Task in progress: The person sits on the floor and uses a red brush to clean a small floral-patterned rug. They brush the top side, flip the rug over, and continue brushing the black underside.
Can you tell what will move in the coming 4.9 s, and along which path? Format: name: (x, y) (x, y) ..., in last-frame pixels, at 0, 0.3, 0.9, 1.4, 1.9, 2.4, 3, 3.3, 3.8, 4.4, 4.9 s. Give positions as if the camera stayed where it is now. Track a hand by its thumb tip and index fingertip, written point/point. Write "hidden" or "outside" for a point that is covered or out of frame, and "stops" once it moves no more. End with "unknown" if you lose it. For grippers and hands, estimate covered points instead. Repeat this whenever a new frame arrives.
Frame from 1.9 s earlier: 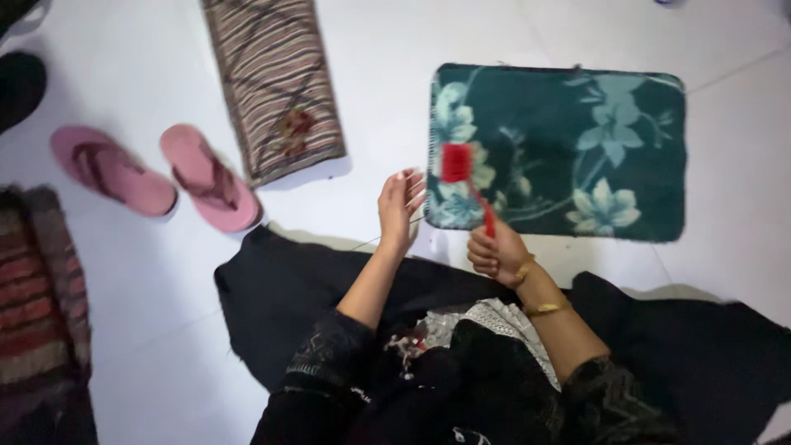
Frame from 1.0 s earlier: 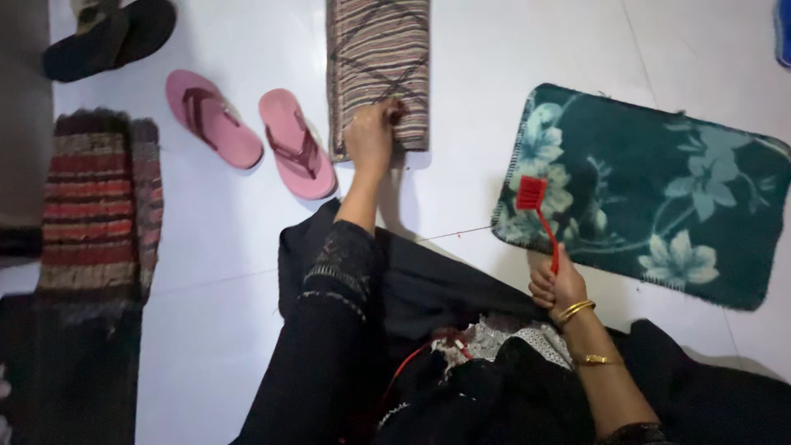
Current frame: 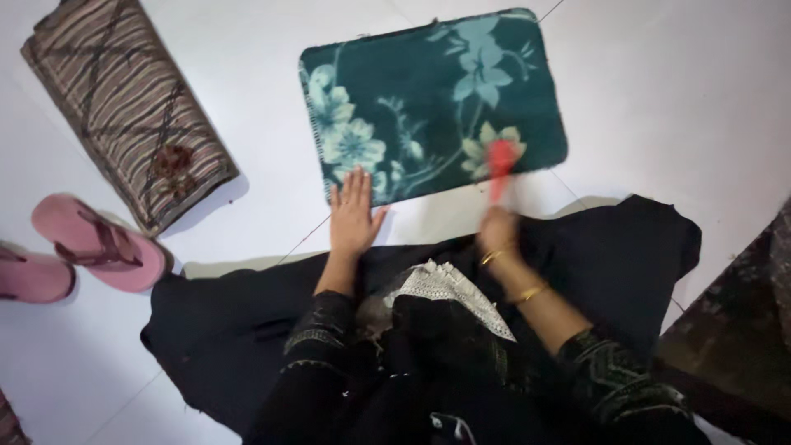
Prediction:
red hand brush: (499, 177) (441, 194) (552, 157) (481, 143) (483, 137) (559, 115) (547, 79) (552, 69) (584, 67) (522, 94) (416, 120)
left hand: (388, 206)/(364, 171) (383, 203)/(360, 170) (383, 203)/(360, 169) (378, 206)/(354, 172) (380, 206)/(355, 173) (374, 194)/(351, 166) (415, 143)/(402, 111) (413, 142)/(400, 110) (411, 146)/(397, 111) (383, 174)/(351, 137) (385, 188)/(355, 143)
right hand: (489, 209)/(487, 219) (470, 212)/(470, 233) (552, 180)/(545, 189) (507, 164)/(503, 174) (509, 148)/(519, 153) (576, 125)/(584, 145) (572, 99)/(571, 122) (574, 87)/(572, 116) (591, 81)/(591, 105) (527, 122)/(528, 141) (419, 153)/(420, 160)

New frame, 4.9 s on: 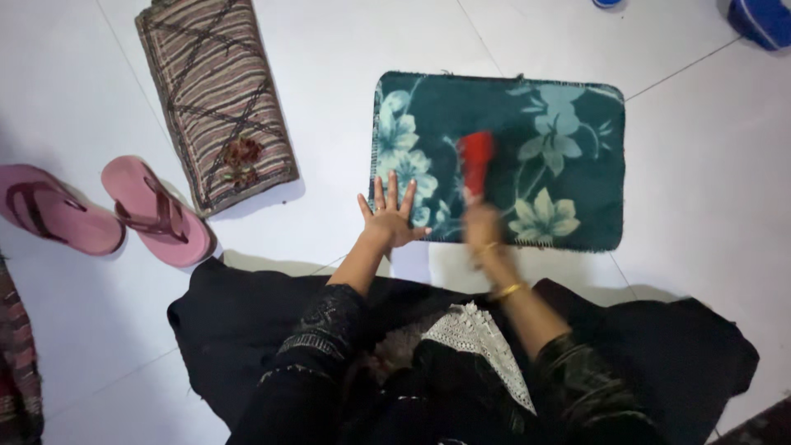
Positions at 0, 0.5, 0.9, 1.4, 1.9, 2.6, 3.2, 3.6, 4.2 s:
red hand brush: (475, 173) (415, 150) (395, 120) (439, 88) (407, 104) (434, 102) (515, 84) (521, 88) (452, 89)
right hand: (470, 205)/(468, 211) (444, 168)/(444, 181) (419, 141)/(421, 152) (433, 116)/(431, 141) (419, 132)/(419, 141) (448, 134)/(450, 147) (525, 105)/(523, 133) (511, 114)/(514, 138) (452, 111)/(458, 138)

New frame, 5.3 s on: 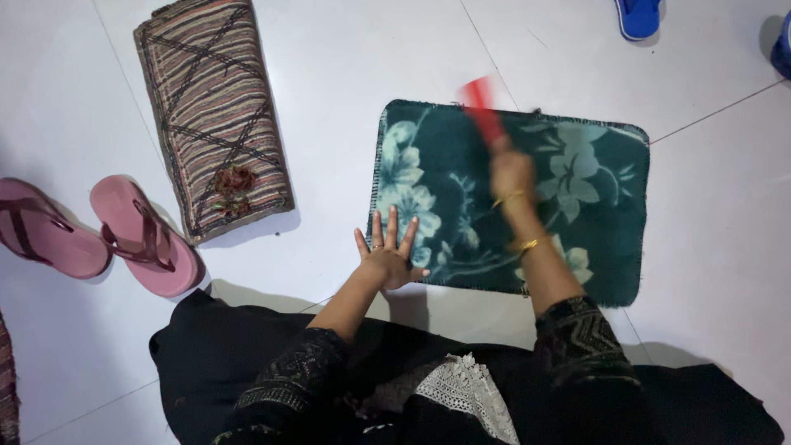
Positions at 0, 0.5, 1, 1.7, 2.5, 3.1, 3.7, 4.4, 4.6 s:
red hand brush: (488, 124) (549, 120) (499, 141) (387, 231) (423, 222) (517, 188) (622, 139) (495, 210) (630, 179)
left hand: (430, 272)/(415, 217) (428, 273)/(414, 217) (427, 274)/(414, 218) (433, 273)/(419, 220) (425, 269)/(431, 248) (484, 239)/(472, 196) (479, 240)/(473, 203) (478, 255)/(469, 215) (429, 223)/(419, 194)
right hand: (489, 142)/(487, 167) (546, 143)/(533, 174) (506, 162)/(504, 192) (427, 243)/(434, 255) (454, 237)/(463, 250) (549, 201)/(551, 232) (637, 169)/(629, 194) (555, 223)/(557, 230) (619, 201)/(618, 227)

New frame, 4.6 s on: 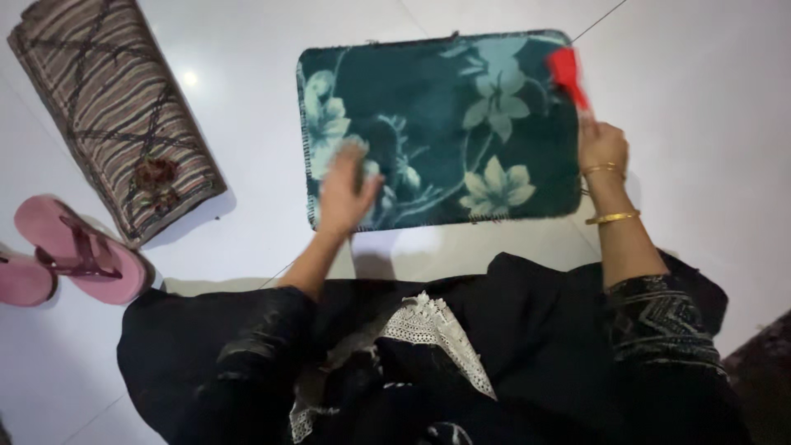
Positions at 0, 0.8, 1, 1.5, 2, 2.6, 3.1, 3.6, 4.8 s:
red hand brush: (576, 91) (617, 35) (702, 3) (589, 121) (563, 130) (701, 140) (580, 91) (370, 222) (388, 183)
green floral rug with black underside: (440, 131) (448, 114) (465, 26) (496, 27) (487, 36) (470, 122) (433, 158) (446, 151) (446, 151)
left hand: (373, 178)/(357, 151) (343, 103)/(340, 110) (335, 57)/(334, 71) (366, 112)/(367, 124) (352, 111)/(354, 113) (302, 105)/(315, 116) (298, 176)/(312, 171) (332, 220)/(324, 217) (363, 184)/(331, 160)
right hand: (568, 118)/(574, 145) (572, 104)/(592, 108) (598, 68)/(622, 89) (536, 107)/(553, 118) (545, 117)/(574, 112) (613, 93)/(623, 92) (599, 121)/(592, 114) (401, 228)/(410, 241) (414, 200)/(420, 214)

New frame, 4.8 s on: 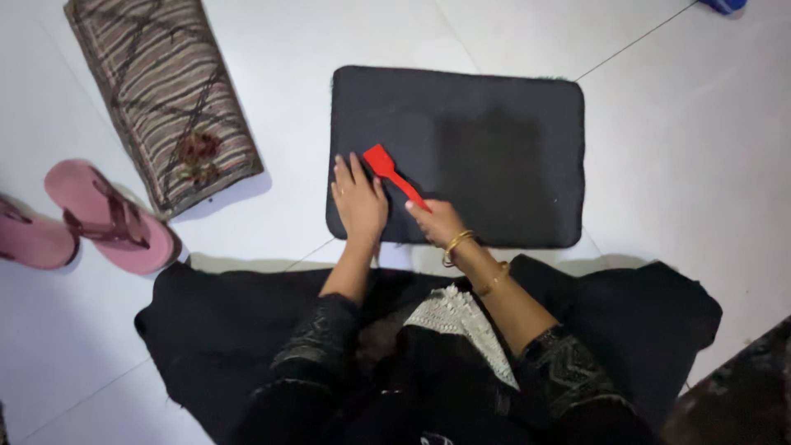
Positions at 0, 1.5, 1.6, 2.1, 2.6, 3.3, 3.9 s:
red hand brush: (399, 182) (556, 112) (523, 106) (476, 89) (373, 96) (442, 74) (335, 191)
left hand: (378, 180)/(348, 154) (383, 194)/(358, 166) stops
right hand: (425, 200)/(429, 214) (512, 124)/(498, 138) (482, 121)/(470, 135) (456, 111)/(443, 133) (380, 130)/(378, 148) (426, 113)/(425, 135) (379, 179)/(382, 196)

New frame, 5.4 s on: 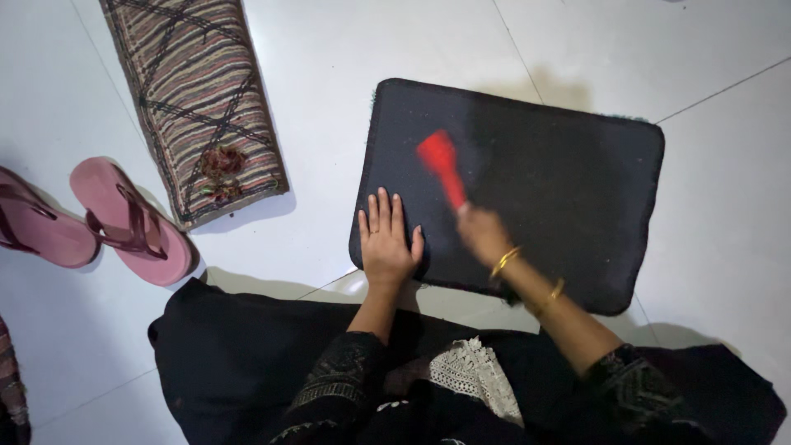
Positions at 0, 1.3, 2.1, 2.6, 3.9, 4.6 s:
red hand brush: (450, 179) (650, 166) (670, 141) (569, 186) (646, 246) (653, 194)
left hand: (414, 227)/(393, 197) (451, 216)/(440, 180) (453, 214)/(442, 179) (455, 213)/(444, 177) (447, 202)/(434, 163) (490, 240)/(484, 193)
right hand: (472, 204)/(472, 228) (624, 175)/(618, 180) (648, 142)/(645, 138) (590, 184)/(586, 183) (630, 257)/(630, 250) (631, 206)/(632, 198)

